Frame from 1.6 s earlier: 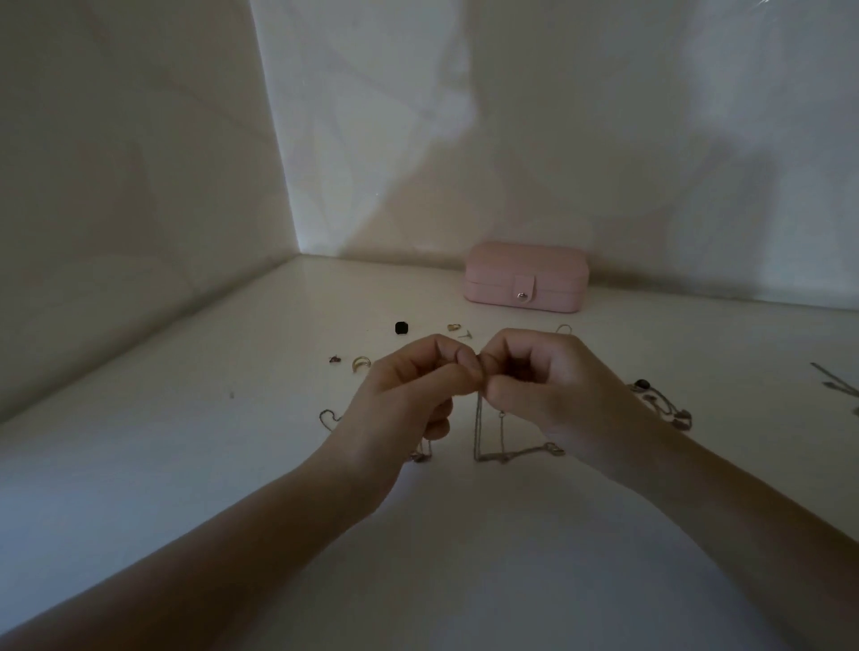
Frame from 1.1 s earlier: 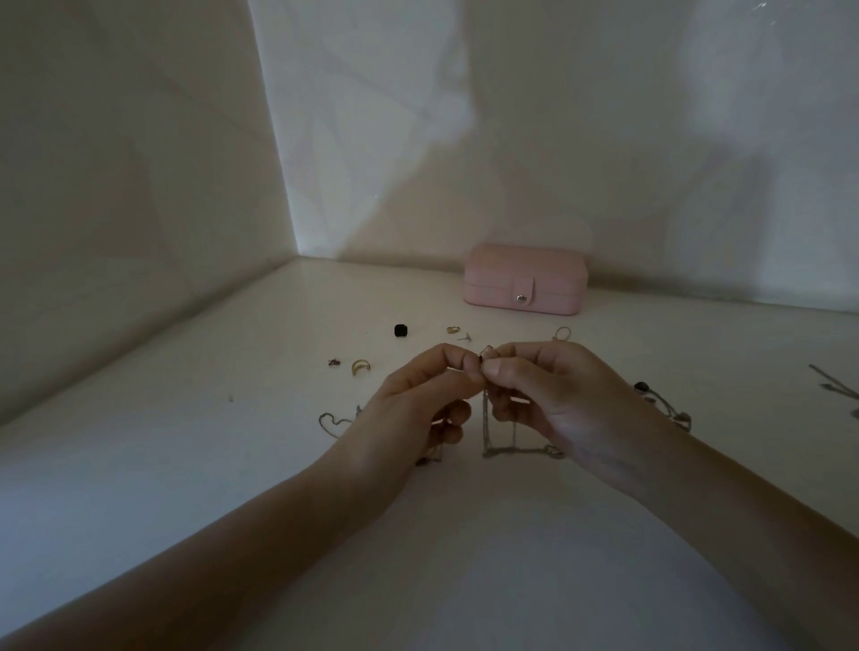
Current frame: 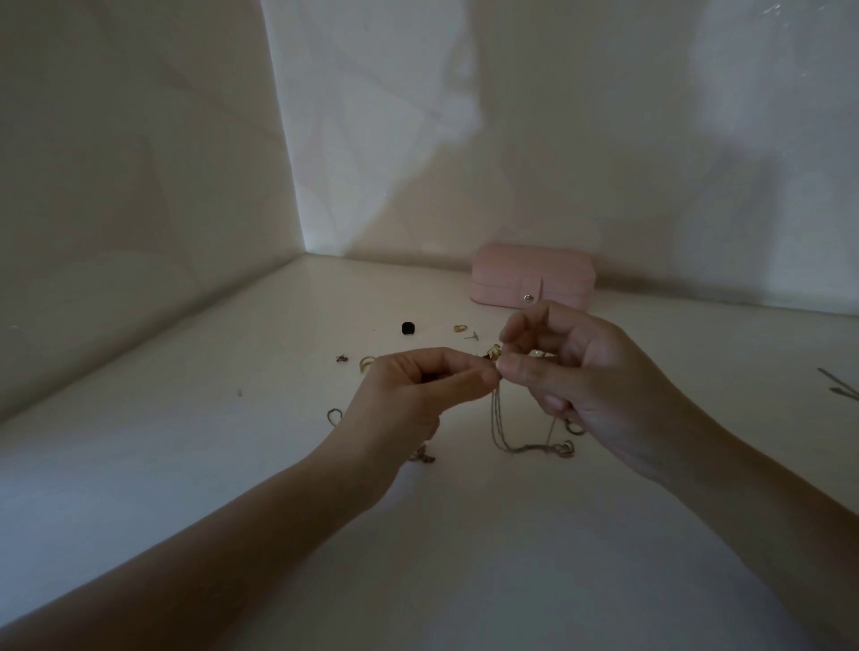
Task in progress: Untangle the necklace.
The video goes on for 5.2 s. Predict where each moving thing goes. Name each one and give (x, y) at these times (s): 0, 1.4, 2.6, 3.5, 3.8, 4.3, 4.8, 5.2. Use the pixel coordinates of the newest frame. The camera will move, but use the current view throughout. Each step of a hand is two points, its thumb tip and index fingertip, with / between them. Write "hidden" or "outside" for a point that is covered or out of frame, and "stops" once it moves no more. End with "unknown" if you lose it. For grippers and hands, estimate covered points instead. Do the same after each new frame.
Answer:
thin necklace with small charms: (463, 409) (491, 374) (452, 417) (464, 435) (473, 437) (472, 403) (435, 392) (423, 381)
silver necklace with silver pendant: (523, 436) (532, 420) (501, 415) (503, 405) (518, 424) (516, 411) (493, 383) (482, 375)
left hand: (494, 375)/(500, 380) (488, 364)/(498, 389) (473, 387)/(504, 381) (512, 373)/(509, 387) (507, 384)/(517, 395) (456, 346)/(456, 352) (415, 296)/(419, 312) (414, 309)/(438, 299)
right hand: (501, 367)/(501, 346) (521, 343)/(528, 354) (517, 350)/(469, 359) (482, 437)/(444, 357) (510, 430)/(458, 350) (634, 442)/(469, 300) (619, 331)/(501, 278) (669, 317)/(523, 248)

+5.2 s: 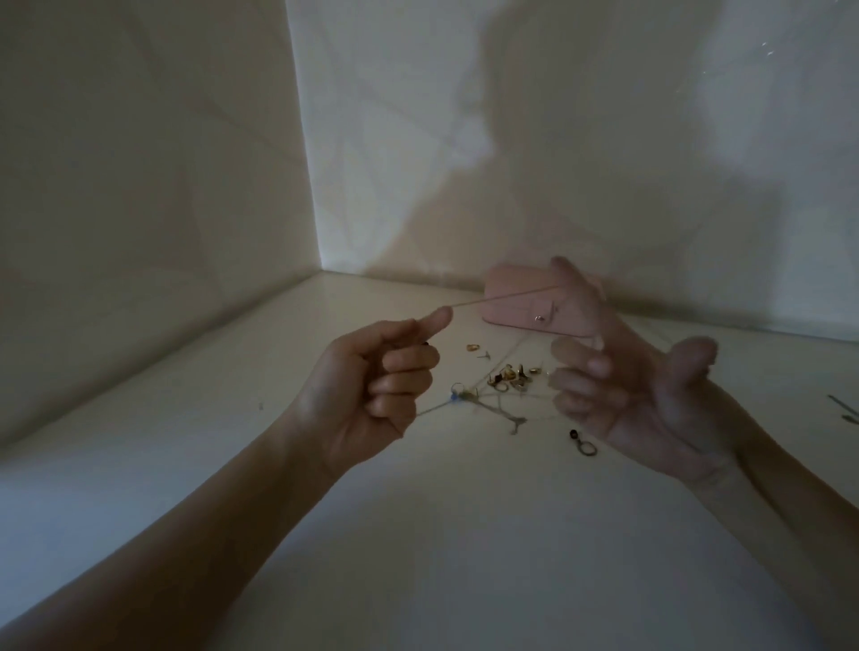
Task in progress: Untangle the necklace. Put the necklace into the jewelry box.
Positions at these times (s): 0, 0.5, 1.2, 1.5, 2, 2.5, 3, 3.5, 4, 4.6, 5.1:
thin necklace with small charms: (450, 403) (445, 454) (344, 505) (331, 525) (343, 464) hidden (353, 578) (202, 568) stops
silver necklace with silver pendant: hidden hidden (717, 475) (838, 507) hidden hidden hidden hidden hidden outside (431, 646)
left hand: (435, 332)/(458, 323) (395, 314)/(500, 338) (333, 350)/(379, 420) (372, 371)/(394, 420) (444, 297)/(439, 321) (532, 266)/(564, 319) (300, 430)/(293, 452) (507, 483)/(524, 430) (430, 445)/(433, 477) (315, 434)/(290, 431) (620, 439)/(641, 431)
right hand: (679, 347)/(538, 275) (602, 380)/(530, 333) (675, 346)/(657, 368) (695, 315)/(642, 326) (738, 219)/(657, 219) (832, 269)/(663, 269) (619, 419)/(530, 413) (538, 451)/(462, 427) (660, 510)/(664, 535) (517, 472)/(520, 460) (753, 494)/(733, 449)

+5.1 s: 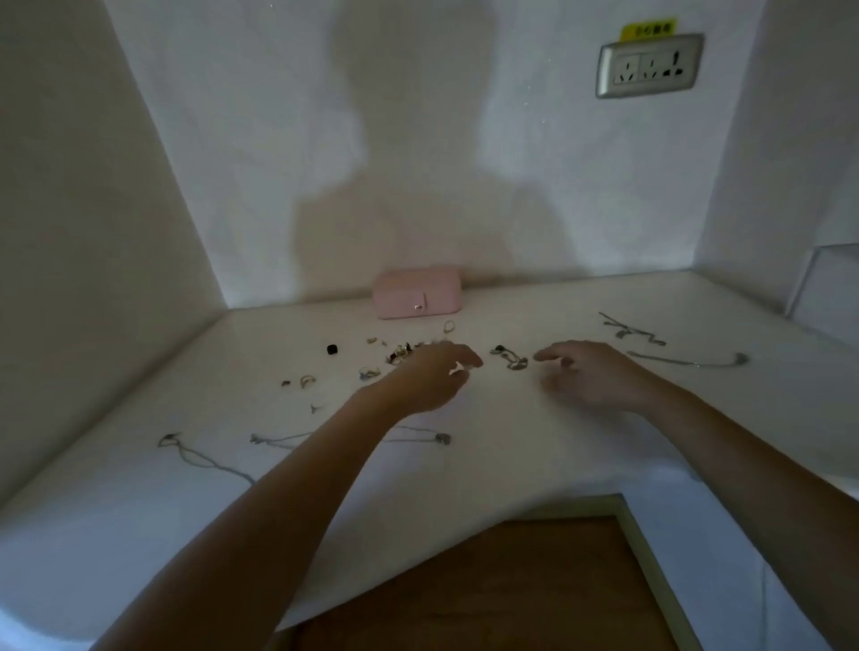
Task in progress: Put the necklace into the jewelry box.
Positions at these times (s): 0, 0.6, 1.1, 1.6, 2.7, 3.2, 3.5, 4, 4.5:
necklace with black pendant: (510, 357) (515, 366) (501, 383) (512, 386) (480, 399) (450, 397) (457, 417) stops
left hand: (466, 368)/(480, 361) (531, 404)/(517, 405) (509, 428)/(484, 442) (501, 427)/(480, 433) (419, 418)/(398, 395) (358, 385)/(374, 390) (489, 366)/(507, 340) (612, 353)/(626, 322) (599, 372)/(602, 349)
right hand: (542, 378)/(534, 357) (553, 374)/(541, 367) (545, 398)/(505, 386) (573, 370)/(547, 358) (569, 368)/(534, 356) (573, 375)/(537, 357) (634, 359)/(624, 332) (670, 365)/(683, 348) (685, 345)/(674, 325)

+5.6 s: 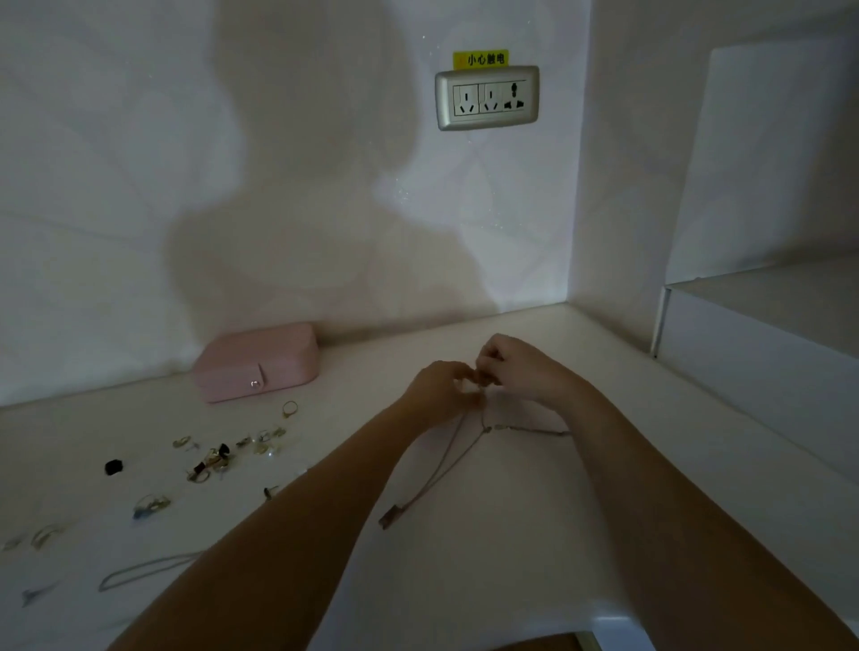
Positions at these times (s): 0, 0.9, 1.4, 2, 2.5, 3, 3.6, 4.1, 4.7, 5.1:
pink jewelry box: (256, 361) (256, 361) (256, 361) (256, 361) (266, 358) (263, 347) (311, 308) (323, 340) (438, 480) (481, 489)
thin necklace with rectangular pendant: (443, 463) (501, 394) stops
left hand: (485, 396)/(476, 377) (428, 375)/(426, 362) (205, 423)/(202, 401) (238, 401)/(234, 338) (265, 387)/(267, 329) (261, 345)/(235, 349) (283, 304)/(290, 277) (274, 298)/(280, 283) (375, 370)/(380, 372) (390, 299)/(379, 348)
right hand: (478, 360)/(479, 367) (522, 365)/(511, 350) (363, 400)/(367, 396) (319, 406)/(304, 398) (318, 405)/(304, 396) (296, 364)/(333, 356) (319, 276)/(375, 273) (342, 293)/(392, 301) (483, 415)/(472, 411) (571, 461)/(573, 465)

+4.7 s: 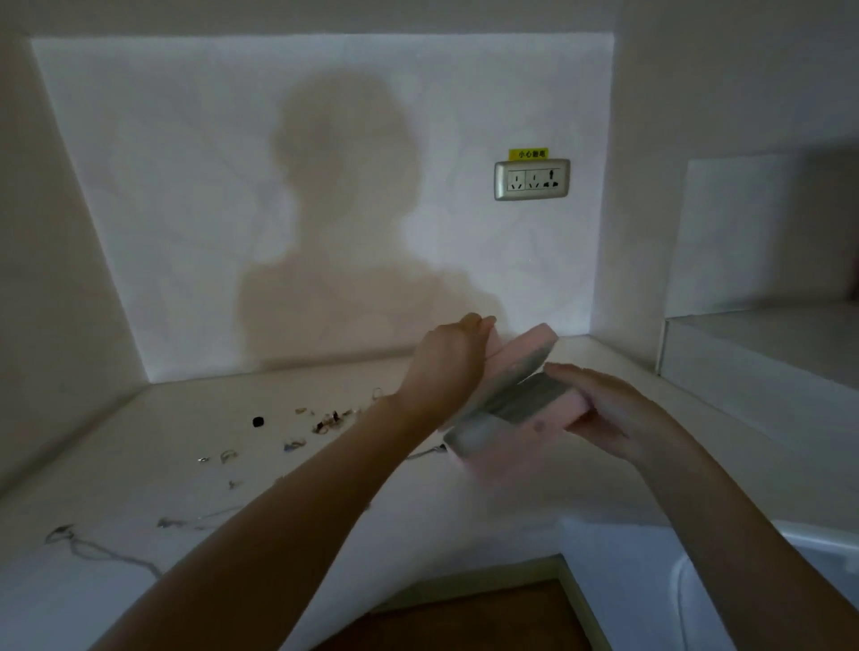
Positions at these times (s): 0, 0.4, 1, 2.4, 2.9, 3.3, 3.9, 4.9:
pink jewelry box: (510, 409) (529, 435) (499, 459) (493, 454) (492, 448) (514, 454) (492, 442) (485, 449)
necklace with black pendant: (424, 452) (424, 452) (424, 452) (424, 452) (424, 452) (424, 452) (424, 452) (373, 462)
left hand: (474, 344)/(477, 345) (472, 310)/(463, 340) (476, 382)/(469, 382) (460, 380)/(465, 388) (466, 340)/(463, 340) (523, 416)/(514, 417) (475, 490)/(498, 475) (306, 448)/(306, 467)
right hand: (539, 371)/(529, 375) (591, 420)/(592, 426) (563, 430)/(569, 437) (554, 427)/(560, 430) (553, 428)/(562, 430) (588, 382)/(572, 418) (533, 453)/(533, 456) (480, 424)/(464, 430)

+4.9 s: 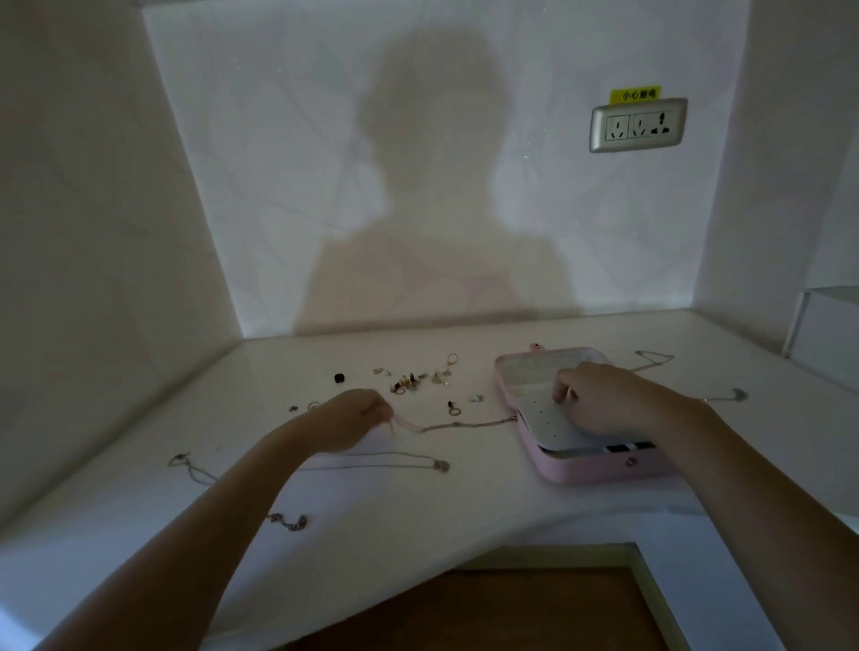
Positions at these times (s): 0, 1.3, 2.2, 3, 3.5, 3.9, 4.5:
pink jewelry box: (570, 423) (591, 421) (591, 421) (599, 428) (605, 428) (606, 431) (595, 409)
necklace with black pendant: (450, 425) (484, 368) (516, 290) (537, 273) (545, 258) (549, 279) (548, 274)
left hand: (386, 405)/(385, 424) (426, 264)/(440, 279) (509, 363)/(517, 377) (538, 392)/(508, 396) (529, 392)/(524, 394) (536, 393)/(519, 395) (532, 374)/(525, 370)
right hand: (569, 395)/(549, 400) (477, 329)/(461, 322) (538, 211)/(514, 214) (522, 207)/(513, 213) (534, 191)/(522, 193) (537, 210)/(527, 212) (537, 198)/(527, 199)

